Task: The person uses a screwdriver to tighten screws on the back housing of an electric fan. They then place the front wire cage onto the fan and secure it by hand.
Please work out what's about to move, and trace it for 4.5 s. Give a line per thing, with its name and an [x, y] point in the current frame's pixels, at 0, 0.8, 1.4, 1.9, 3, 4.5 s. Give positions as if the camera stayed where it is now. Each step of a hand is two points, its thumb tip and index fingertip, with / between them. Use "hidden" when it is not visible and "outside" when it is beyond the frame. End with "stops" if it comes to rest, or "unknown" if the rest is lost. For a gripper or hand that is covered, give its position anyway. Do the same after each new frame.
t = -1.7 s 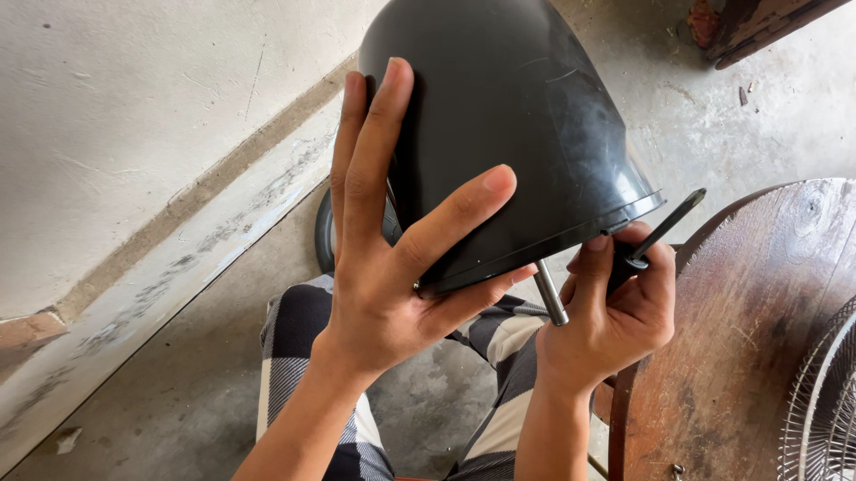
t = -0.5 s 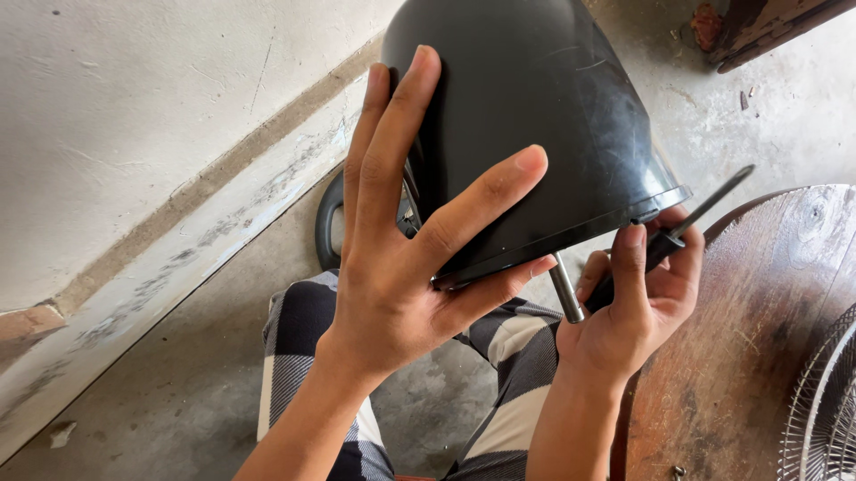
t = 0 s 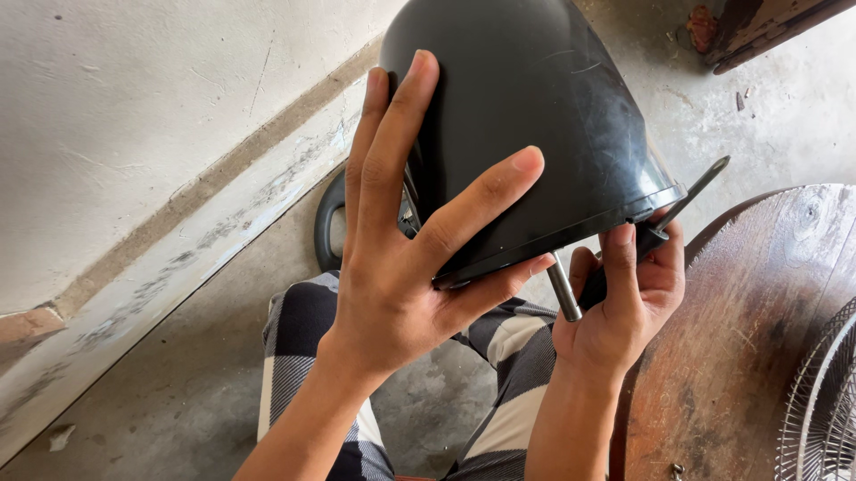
black-handled screwdriver: [654, 232] [604, 256] [576, 256] [591, 227] [601, 305] [564, 343]
black fan motor housing: [522, 134] [519, 132] [512, 122] [511, 124] [554, 129] [547, 129]
left hand: [557, 267]/[515, 179] [523, 269]/[491, 163] [498, 247]/[525, 166] [576, 275]/[571, 162] [553, 281]/[567, 154] [546, 282]/[597, 186]
right hand: [628, 227]/[635, 208] [636, 228]/[611, 217] [593, 230]/[604, 181] [590, 226]/[591, 170] [592, 306]/[609, 257] [556, 353]/[573, 323]

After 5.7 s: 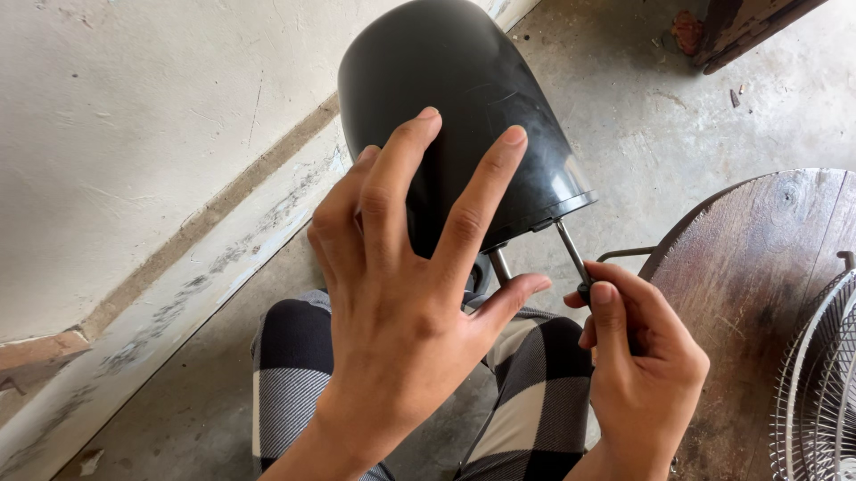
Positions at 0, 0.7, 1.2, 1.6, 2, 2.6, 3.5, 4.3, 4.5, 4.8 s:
black-handled screwdriver: [590, 287] [609, 265] [607, 260] [602, 266] [597, 272] [577, 283] [573, 288] [575, 278] [576, 278] [557, 295]
black fan motor housing: [455, 127] [465, 131] [460, 133] [454, 132] [458, 133] [484, 125] [488, 125] [476, 125] [457, 133] [455, 127]
left hand: [540, 288]/[514, 154] [550, 225]/[533, 141] [557, 233]/[544, 149] [548, 235]/[544, 159] [535, 240]/[531, 168] [525, 243]/[521, 166] [511, 251]/[511, 175] [519, 260]/[509, 200] [533, 321]/[530, 280] [508, 322]/[504, 293]
right hand: [600, 283]/[595, 263] [621, 254]/[615, 238] [616, 253]/[613, 234] [582, 271]/[612, 245] [582, 281]/[608, 256] [593, 281]/[564, 269] [600, 271]/[558, 287] [587, 279]/[574, 266] [565, 296]/[590, 265] [550, 312]/[573, 297]

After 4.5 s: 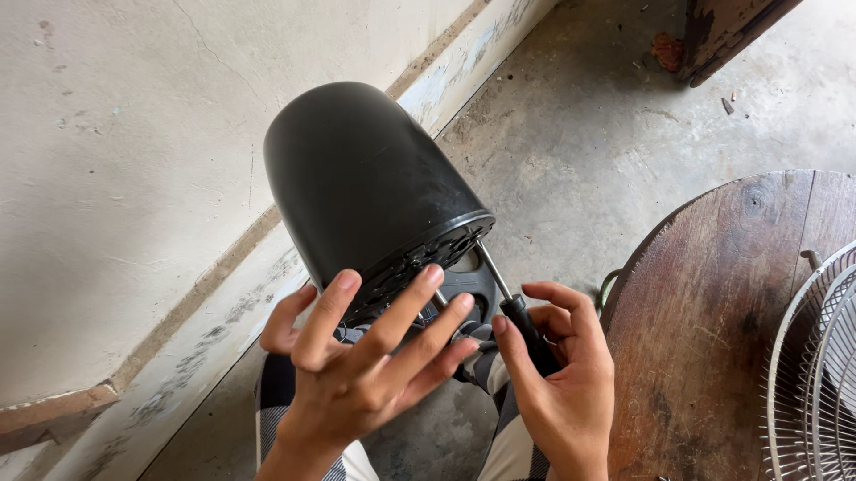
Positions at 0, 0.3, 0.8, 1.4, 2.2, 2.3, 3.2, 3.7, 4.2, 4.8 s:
black-handled screwdriver: [512, 306] [496, 323] [484, 328] stops
left hand: [463, 350]/[453, 314] [445, 353]/[434, 327] [436, 354]/[428, 329] [432, 350]/[424, 331] [430, 343]/[422, 326] [426, 343]/[421, 327] [427, 281]/[393, 208] [418, 278]/[398, 214] [418, 281]/[399, 217] unknown
right hand: [502, 323]/[526, 292] [490, 340]/[512, 323] [495, 339]/[477, 330] [513, 325]/[468, 347] [490, 340]/[479, 329] [493, 339]/[475, 330] [473, 348]/[475, 323] [499, 334]/[465, 324] [511, 326]/[458, 346] [490, 341]/[482, 333]

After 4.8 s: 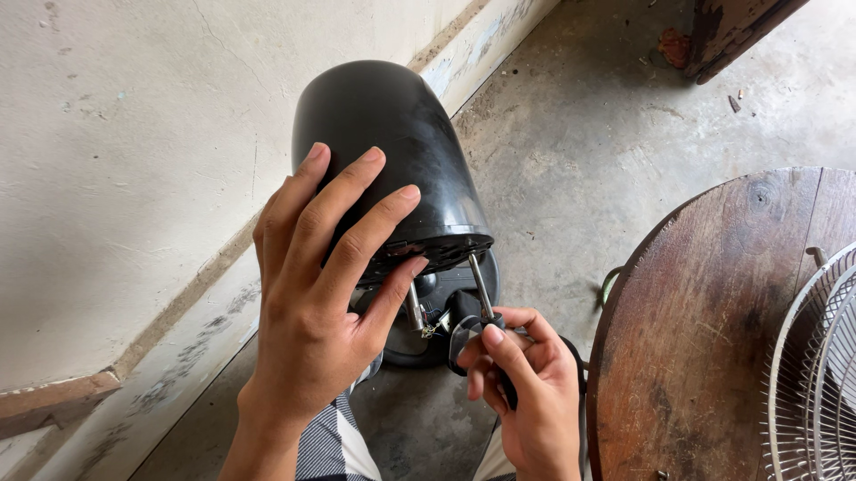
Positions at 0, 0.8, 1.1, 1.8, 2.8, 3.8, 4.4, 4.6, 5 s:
black-handled screwdriver: [492, 323] [490, 329] [492, 332] [526, 254] [522, 254] [528, 249] [527, 302] [527, 351] [558, 442]
right hand: [496, 330]/[488, 322] [517, 320]/[466, 344] [519, 322]/[469, 345] [478, 257]/[490, 230] [489, 253]/[491, 237] [481, 257]/[494, 232] [494, 305]/[495, 279] [509, 363]/[513, 324] [540, 459]/[548, 419]

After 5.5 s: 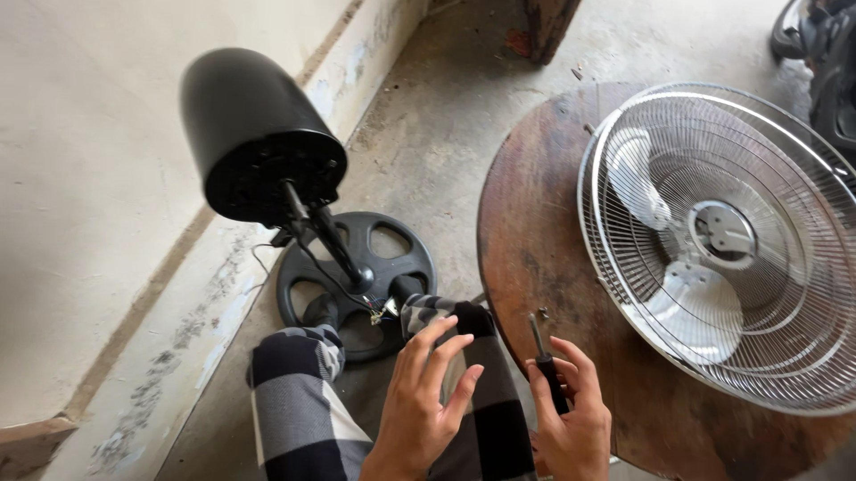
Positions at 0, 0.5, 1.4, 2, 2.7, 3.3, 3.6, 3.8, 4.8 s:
black-handled screwdriver: [544, 362] [574, 367] [571, 370] [582, 366] stops
round wire fan cage with open center ring: [724, 234] [724, 234] [724, 234] [724, 234] [724, 234] [694, 256] [713, 245] [712, 220] [395, 190]
left hand: [477, 369]/[466, 333] [538, 383]/[534, 359] [558, 383]/[559, 361] [636, 354]/[639, 324] [621, 270]/[603, 226] [583, 255]/[594, 220] [588, 251]/[603, 229] [572, 250]/[593, 229] [73, 375]/[68, 334]
right hand: [535, 370]/[557, 340] [566, 373]/[583, 364] [560, 390]/[587, 368] [739, 428]/[752, 428] [758, 403]/[799, 405] [755, 408]/[782, 396] [776, 407]/[808, 392] [775, 400]/[814, 386] [575, 366]/[616, 327]

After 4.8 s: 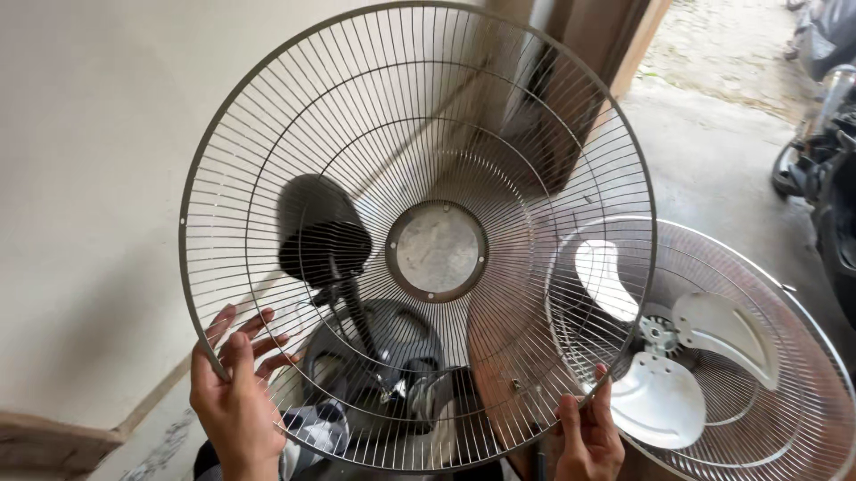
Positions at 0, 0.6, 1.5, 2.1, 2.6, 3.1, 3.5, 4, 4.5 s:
round wire fan cage with open center ring: [436, 250] [353, 280] [350, 241] [355, 234] [357, 240] stops
left hand: [240, 333]/[235, 312] [140, 370]/[139, 350] [181, 310]/[180, 299] [214, 311]/[202, 301] [222, 315]/[211, 304] [225, 315]/[221, 304] [229, 312]/[214, 300] [226, 326]/[216, 319] [276, 365]/[258, 362]
right hand: [567, 401]/[602, 372] [534, 293]/[548, 274] [504, 230]/[507, 223] [505, 210]/[508, 206] [502, 218]/[506, 216] [498, 220]/[498, 215] [485, 234]/[517, 212] [471, 246]/[496, 219] [432, 304]/[445, 273]

